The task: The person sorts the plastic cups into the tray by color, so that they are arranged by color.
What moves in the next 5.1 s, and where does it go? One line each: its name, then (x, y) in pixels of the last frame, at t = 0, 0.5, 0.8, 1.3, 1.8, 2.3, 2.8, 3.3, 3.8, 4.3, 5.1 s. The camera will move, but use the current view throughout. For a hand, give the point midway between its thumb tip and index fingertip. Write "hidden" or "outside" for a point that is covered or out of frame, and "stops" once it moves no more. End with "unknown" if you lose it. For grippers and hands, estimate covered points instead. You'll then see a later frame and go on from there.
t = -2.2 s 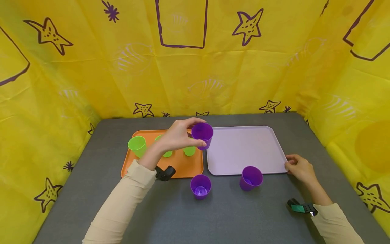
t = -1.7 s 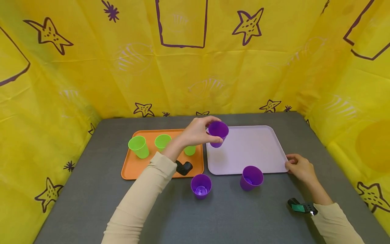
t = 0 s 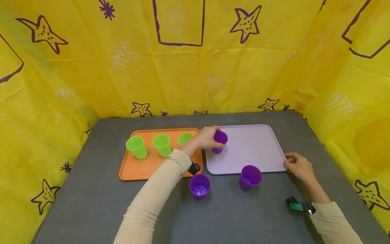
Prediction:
purple plastic cup: (199, 186) (199, 186) (199, 186) (199, 186) (199, 186) (199, 186) (199, 186) (199, 185) (200, 185) (212, 172) (237, 149)
left hand: (220, 139) (220, 138) (220, 138) (221, 133) (217, 144) (204, 163) (199, 184) (200, 188) (202, 187) (213, 174) (240, 149)

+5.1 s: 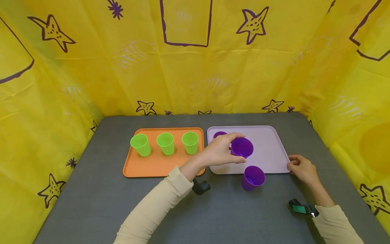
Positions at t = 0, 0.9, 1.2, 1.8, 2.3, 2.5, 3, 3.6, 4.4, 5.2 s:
purple plastic cup: (241, 149) (253, 142) (254, 140) (252, 141) stops
left hand: (244, 150) (254, 139) (255, 137) (252, 138) (250, 138) (250, 137) (252, 134) (259, 133) (266, 164) (254, 178)

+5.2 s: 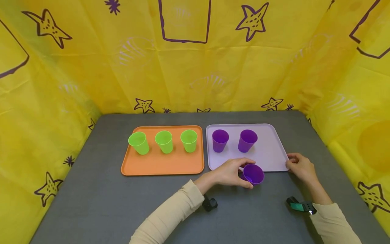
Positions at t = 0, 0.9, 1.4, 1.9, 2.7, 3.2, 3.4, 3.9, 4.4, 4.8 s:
purple plastic cup: (252, 176) (261, 169) (271, 159) (275, 150) (277, 146) (275, 143) stops
left hand: (253, 176) (263, 171) (273, 160) (277, 150) (278, 145) (276, 142) (275, 140) (275, 138) (276, 138) (279, 135)

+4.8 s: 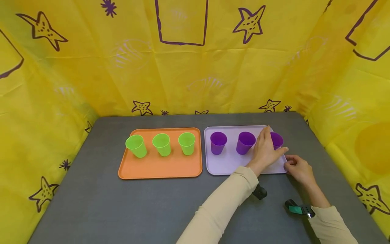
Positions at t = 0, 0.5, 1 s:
left hand: (277, 136) (283, 139) (276, 149)

